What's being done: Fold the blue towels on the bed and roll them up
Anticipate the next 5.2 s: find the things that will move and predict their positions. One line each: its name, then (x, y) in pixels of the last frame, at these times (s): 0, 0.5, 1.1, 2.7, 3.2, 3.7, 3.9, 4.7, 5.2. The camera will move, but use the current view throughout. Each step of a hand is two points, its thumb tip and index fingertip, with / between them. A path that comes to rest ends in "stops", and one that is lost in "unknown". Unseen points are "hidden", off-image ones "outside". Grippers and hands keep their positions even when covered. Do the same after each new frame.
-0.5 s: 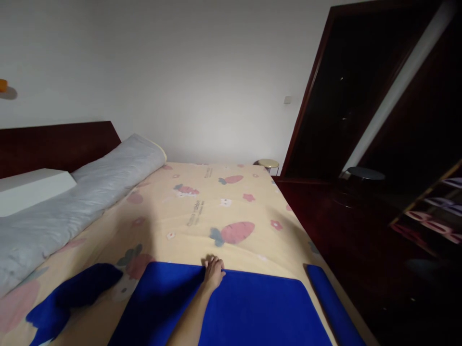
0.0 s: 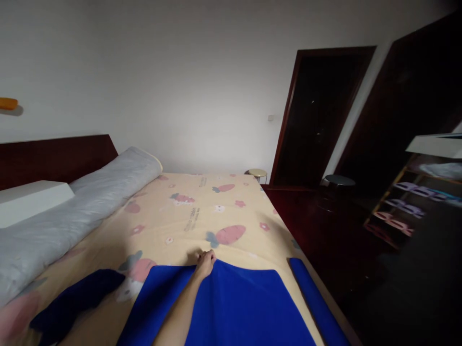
blue towel: (219, 308) (218, 269) (222, 273) (212, 248) (217, 304) (216, 305) (218, 309) stops
left hand: (218, 257)/(216, 259) (170, 217)/(168, 221) (149, 225)/(147, 217) (156, 233)/(158, 230) (179, 341)/outside outside outside/(188, 318) outside/(218, 331) (213, 322)/(219, 299)

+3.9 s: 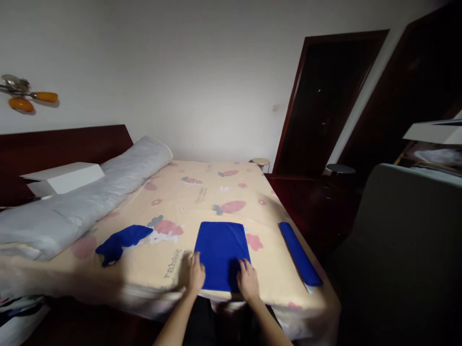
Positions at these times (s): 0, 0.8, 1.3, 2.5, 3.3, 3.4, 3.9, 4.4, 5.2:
left hand: (200, 266)/(201, 252) (218, 275)/(222, 260) (219, 257)/(223, 243) (215, 239)/(217, 228) (215, 300)/(221, 286) (206, 297)/(215, 285) (188, 274)/(190, 273) unknown
right hand: (241, 273)/(237, 260) (225, 277)/(223, 263) (226, 259)/(226, 246) (229, 240)/(232, 231) (229, 298)/(220, 279) (237, 298)/(226, 282) (254, 276)/(250, 277) (256, 279)/(251, 273) (212, 294)/(212, 275)

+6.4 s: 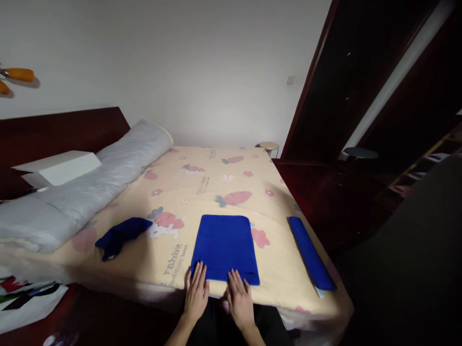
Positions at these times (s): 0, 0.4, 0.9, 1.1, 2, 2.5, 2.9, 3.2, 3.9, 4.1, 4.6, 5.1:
left hand: (208, 284)/(210, 267) (209, 285)/(214, 272) (190, 277)/(200, 272) (189, 265)/(195, 264) (208, 262)/(213, 261) (211, 269)/(216, 255) (218, 267)/(221, 253) (203, 259)/(204, 245) (205, 253)/(209, 241) (196, 257)/(200, 243) (200, 268)/(211, 258) (193, 269)/(200, 266)
right hand: (230, 289)/(226, 273) (247, 289)/(241, 274) (259, 284)/(253, 277) (258, 271)/(254, 270) (242, 274)/(238, 262) (239, 276)/(236, 261) (232, 269)/(227, 260) (242, 265)/(240, 255) (246, 257)/(244, 248) (257, 266)/(252, 254) (246, 269)/(240, 262) (255, 277)/(247, 270)

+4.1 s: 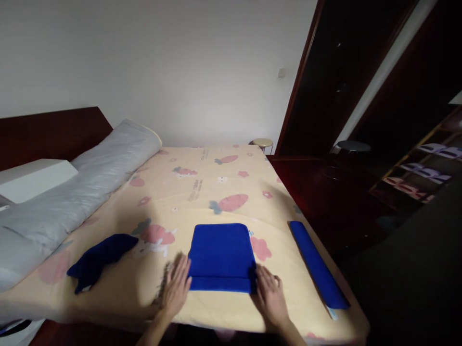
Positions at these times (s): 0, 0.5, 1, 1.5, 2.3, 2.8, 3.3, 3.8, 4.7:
blue towel: (222, 257) (221, 257) (221, 270) (221, 266) (220, 266) (221, 265) (222, 264) (221, 267) (220, 274)
left hand: (187, 280)/(192, 263) (193, 291)/(206, 277) (185, 295)/(193, 289) (208, 291)/(212, 274) (194, 285)/(199, 269) (203, 282)/(206, 267) (217, 287)/(223, 271) (187, 289)/(190, 273) (190, 287)/(195, 280)
right hand: (258, 285)/(252, 270) (246, 289)/(239, 280) (257, 298)/(248, 290) (235, 296)/(232, 279) (242, 287)/(242, 273) (234, 284)/(237, 269) (220, 289)/(216, 274) (253, 297)/(250, 280) (256, 292)/(248, 283)

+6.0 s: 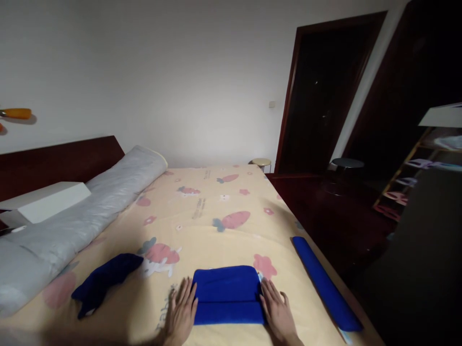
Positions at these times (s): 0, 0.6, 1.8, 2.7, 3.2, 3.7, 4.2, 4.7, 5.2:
left hand: (194, 298)/(198, 281) (197, 294)/(201, 280) (205, 287)/(212, 270) (198, 324)/(214, 305) (203, 306)/(208, 291) (205, 310)/(209, 287) (218, 301)/(222, 285) (193, 281)/(195, 279) (209, 285)/(215, 278)
right hand: (258, 295)/(256, 282) (248, 287)/(249, 276) (240, 285)/(238, 272) (256, 323)/(241, 306) (256, 309)/(245, 296) (249, 310)/(246, 288) (233, 297)/(231, 285) (232, 296)/(231, 283) (225, 300)/(223, 287)

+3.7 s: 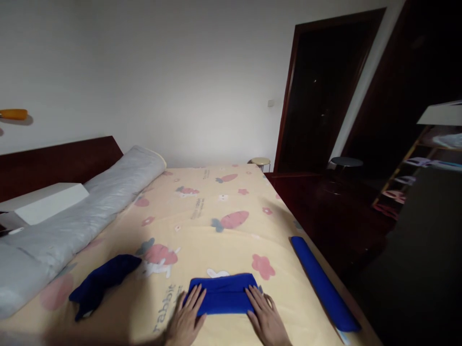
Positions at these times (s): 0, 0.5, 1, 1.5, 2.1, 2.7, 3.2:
left hand: (204, 312)/(208, 289) (216, 302)/(220, 286) (191, 283)/(193, 281) (208, 287)/(214, 280) (201, 322)/(215, 300) (201, 295)/(208, 283) (204, 302)/(210, 282)
right hand: (247, 312)/(244, 289) (232, 298)/(229, 286) (231, 298)/(230, 284) (223, 302)/(221, 288) (253, 315)/(244, 296) (251, 294)/(245, 284) (239, 300)/(233, 281)

